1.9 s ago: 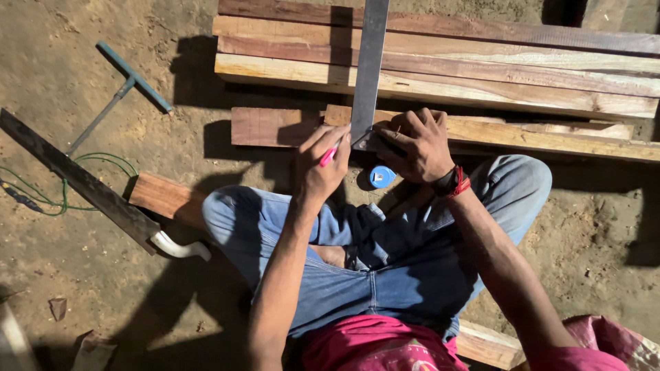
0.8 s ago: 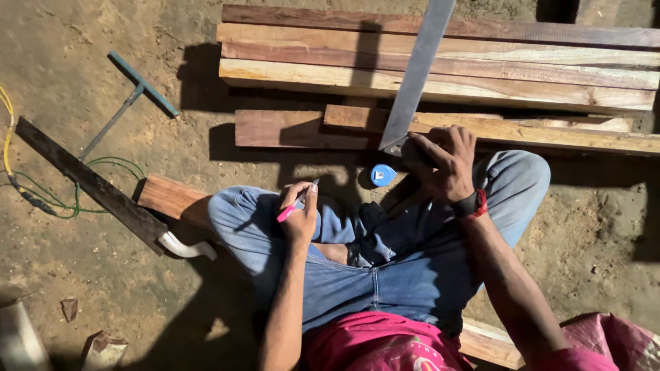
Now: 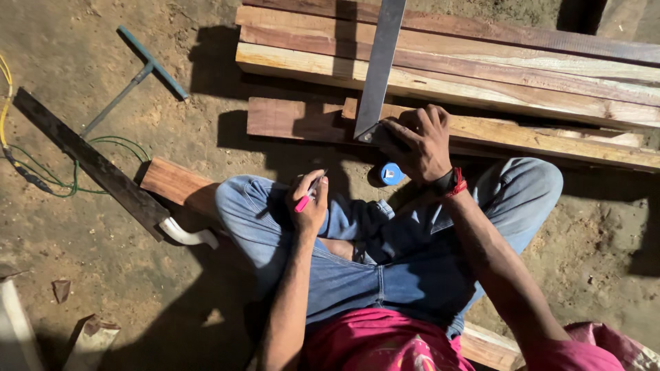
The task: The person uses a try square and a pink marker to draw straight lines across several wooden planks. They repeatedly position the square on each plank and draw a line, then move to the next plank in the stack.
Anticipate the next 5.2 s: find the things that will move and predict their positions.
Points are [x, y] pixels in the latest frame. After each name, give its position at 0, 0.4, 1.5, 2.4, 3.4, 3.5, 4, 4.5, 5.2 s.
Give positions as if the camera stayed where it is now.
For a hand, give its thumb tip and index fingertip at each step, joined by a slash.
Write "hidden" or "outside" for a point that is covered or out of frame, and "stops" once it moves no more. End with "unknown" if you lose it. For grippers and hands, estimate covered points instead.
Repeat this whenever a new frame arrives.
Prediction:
metal try square: [378, 74] [379, 73] [376, 73] [371, 75] [453, 113] [436, 115] [216, 151] [207, 161] [222, 161]
pink marker pen: [307, 198] [308, 198] [343, 127] [336, 143] [313, 211] [321, 216] [224, 222] [214, 230] [228, 229]
yellowish wooden plank: [510, 135] [510, 135] [510, 135] [510, 135] [510, 135] [510, 135] [548, 143] [517, 134] [453, 118]
left hand: [324, 178]/[321, 172] [326, 178]/[323, 172] [357, 111]/[356, 102] [350, 122]/[352, 114] [333, 193]/[328, 183] [346, 199]/[342, 187] [249, 199]/[241, 192] [229, 195]/[221, 193] [242, 196]/[234, 192]
right hand: [382, 145]/[385, 121] [385, 148]/[387, 121] [389, 149]/[387, 123] [385, 149]/[380, 124] [428, 194]/[443, 166] [416, 200]/[429, 175] [458, 147]/[474, 111] [463, 133]/[468, 113] [414, 137]/[403, 108]

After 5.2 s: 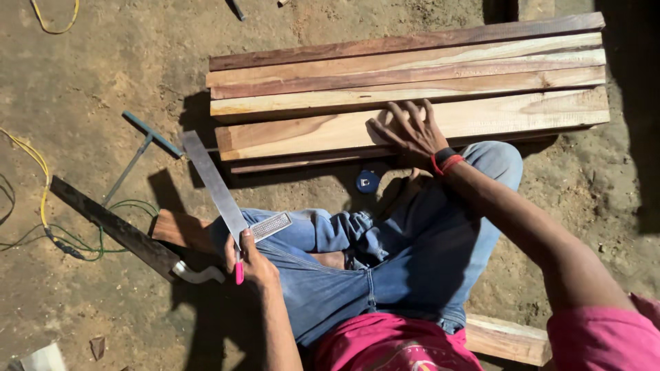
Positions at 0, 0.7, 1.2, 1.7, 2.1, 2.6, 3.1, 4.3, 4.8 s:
pink marker pen: [238, 266] [237, 270] [233, 268] [235, 265] [241, 266] [247, 276] [248, 282] [256, 260] [255, 263]
yellowish wooden plank: [418, 122] [412, 120] [410, 122] [412, 121] [439, 99] [427, 28] outside outside outside
red and cream wooden plank: [382, 155] [417, 140] [412, 137] [413, 139] [442, 118] [423, 33] outside outside outside
pale wooden plank: [410, 93] [410, 93] [410, 93] [410, 93] [410, 93] [410, 93] [410, 93] [413, 119] [439, 116]
left hand: [246, 232]/[239, 230] [243, 235]/[236, 233] [239, 233]/[234, 231] [241, 230]/[236, 228] [246, 233]/[240, 232] [252, 241]/[246, 240] [253, 246]/[249, 246] [259, 228]/[251, 225] [260, 230]/[250, 228]
right hand: [393, 147]/[374, 124] [397, 139]/[379, 107] [388, 127]/[377, 101] [391, 131]/[373, 103] [402, 111]/[386, 102] [403, 67]/[378, 30] [410, 6]/outside [381, 136]/[364, 97] [426, 124]/[417, 100]

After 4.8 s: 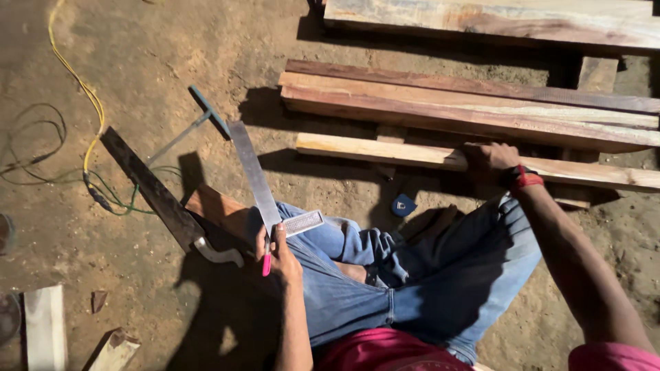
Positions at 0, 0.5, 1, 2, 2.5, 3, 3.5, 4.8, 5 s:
metal try square: [259, 191] [277, 190] [373, 190] [372, 179] [373, 180] [369, 191] stops
pink marker pen: [267, 258] [282, 260] [321, 234] [358, 245] [358, 246] [351, 171] [350, 176] [305, 218] [307, 218]
left hand: [280, 227]/[271, 222] [304, 228]/[284, 221] [334, 214]/[320, 203] [369, 226]/[358, 216] [368, 225]/[356, 215] [363, 156]/[360, 149] [361, 161]/[360, 154] [318, 210]/[318, 204] [320, 211]/[320, 205]
right hand: [463, 166]/[459, 142] [467, 185]/[452, 146] [420, 186]/[420, 174] [387, 150]/[395, 124] [388, 151]/[397, 125] [383, 152]/[394, 126] [382, 154]/[393, 129] [384, 151]/[394, 127] [381, 152]/[387, 124]

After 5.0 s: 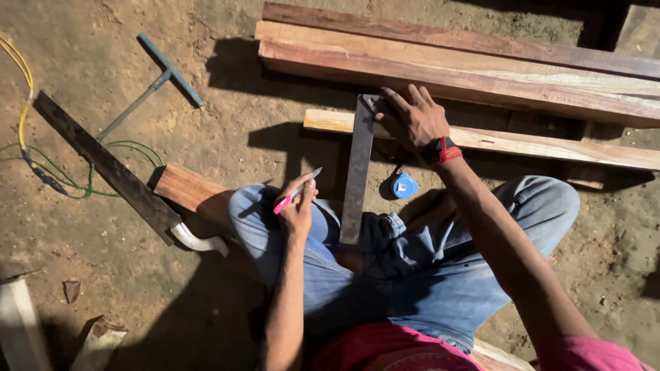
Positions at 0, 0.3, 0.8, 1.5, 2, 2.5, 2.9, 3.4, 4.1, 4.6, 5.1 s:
metal try square: [360, 162] [358, 162] [358, 161] [357, 163] [359, 163] [358, 162] [358, 163] [408, 169] [383, 166] stops
pink marker pen: [296, 192] [298, 192] [299, 194] [343, 152] [341, 158] [335, 167] [292, 134] [337, 144] [336, 147] [334, 148] [360, 145]
pale wooden plank: [485, 140] [485, 140] [485, 140] [485, 140] [485, 140] [485, 140] [481, 138] [534, 149] stops
left hand: [310, 184]/[310, 177] [313, 184]/[312, 175] [313, 184]/[312, 176] [357, 138]/[356, 126] [354, 144]/[350, 133] [348, 151]/[344, 138] [305, 117]/[302, 111] [350, 128]/[350, 121] [354, 131]/[351, 122] [355, 132]/[351, 122] [373, 128]/[372, 119]
right hand: [378, 119]/[386, 84] [381, 119]/[388, 83] [381, 120]/[388, 83] [379, 121]/[389, 90] [378, 122]/[387, 91] [378, 122]/[387, 90] [378, 118]/[386, 86] [428, 127]/[437, 96] [403, 126]/[411, 93] stops

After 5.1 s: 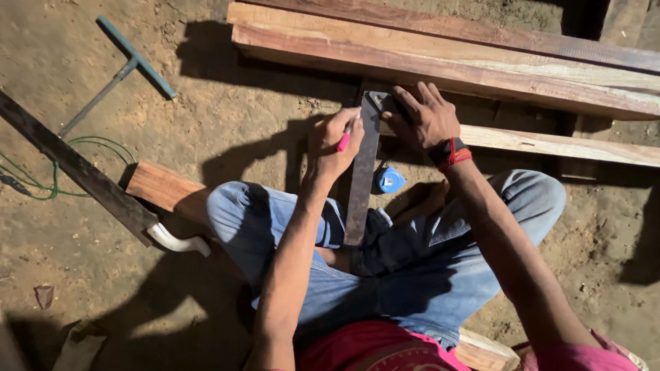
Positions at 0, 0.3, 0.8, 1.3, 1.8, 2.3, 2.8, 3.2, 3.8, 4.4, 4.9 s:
metal try square: [364, 163] [364, 162] [363, 162] [406, 167] [304, 174] [307, 174] [288, 171] stops
pink marker pen: [345, 137] [340, 162] [339, 173] [366, 218] [288, 227] [270, 205] [283, 85] [297, 122] [311, 129] stops
reddish wooden plank: [441, 69] [441, 69] [441, 69] [441, 69] [441, 69] [472, 85] [515, 105] [505, 120] [502, 126] stops
left hand: [359, 120]/[358, 109] [354, 142]/[354, 133] [351, 153]/[351, 145] [383, 214]/[370, 205] [301, 219]/[287, 208] [286, 182]/[268, 170] [303, 60]/[299, 49] [316, 100]/[312, 91] [332, 111]/[322, 100] [335, 113]/[326, 101] [340, 116]/[329, 100]
right hand: [386, 118]/[398, 84] [384, 117]/[396, 84] [381, 115]/[393, 82] [443, 151]/[456, 134] [475, 92]/[488, 53] [492, 94]/[499, 60] [525, 105]/[539, 77] [535, 115]/[558, 112] [553, 122]/[567, 124] [558, 121]/[573, 119] [561, 120]/[577, 119]

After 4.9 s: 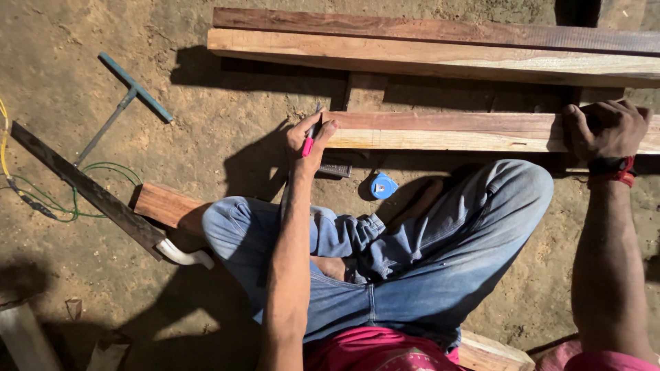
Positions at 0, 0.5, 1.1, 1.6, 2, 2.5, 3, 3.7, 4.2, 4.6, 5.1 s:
pink marker pen: [310, 138] [309, 138] [306, 137] [306, 137] [305, 136] [307, 138] [306, 137] [309, 150] [311, 149] [310, 148] [297, 164]
reddish wooden plank: [502, 123] [502, 122] [503, 123] [503, 122] [503, 122] [502, 123] [503, 122] [497, 125] [496, 126] [496, 125] [524, 127]
left hand: [335, 123]/[324, 108] [336, 124]/[325, 109] [336, 125]/[325, 110] [336, 124]/[326, 110] [337, 124]/[327, 109] [336, 125]/[325, 109] [328, 119]/[315, 104] [340, 138]/[338, 134] [342, 139]/[341, 133] [342, 138]/[341, 132] [328, 130]/[331, 118]
right hand: [571, 109]/[589, 107] [571, 111]/[590, 107] [571, 109]/[593, 103] [573, 110]/[589, 108] [573, 107]/[593, 100] [571, 109]/[590, 102] [572, 109]/[590, 103] [574, 113]/[581, 119] [573, 110]/[586, 111] [573, 113]/[582, 116] [544, 105]/[565, 100]

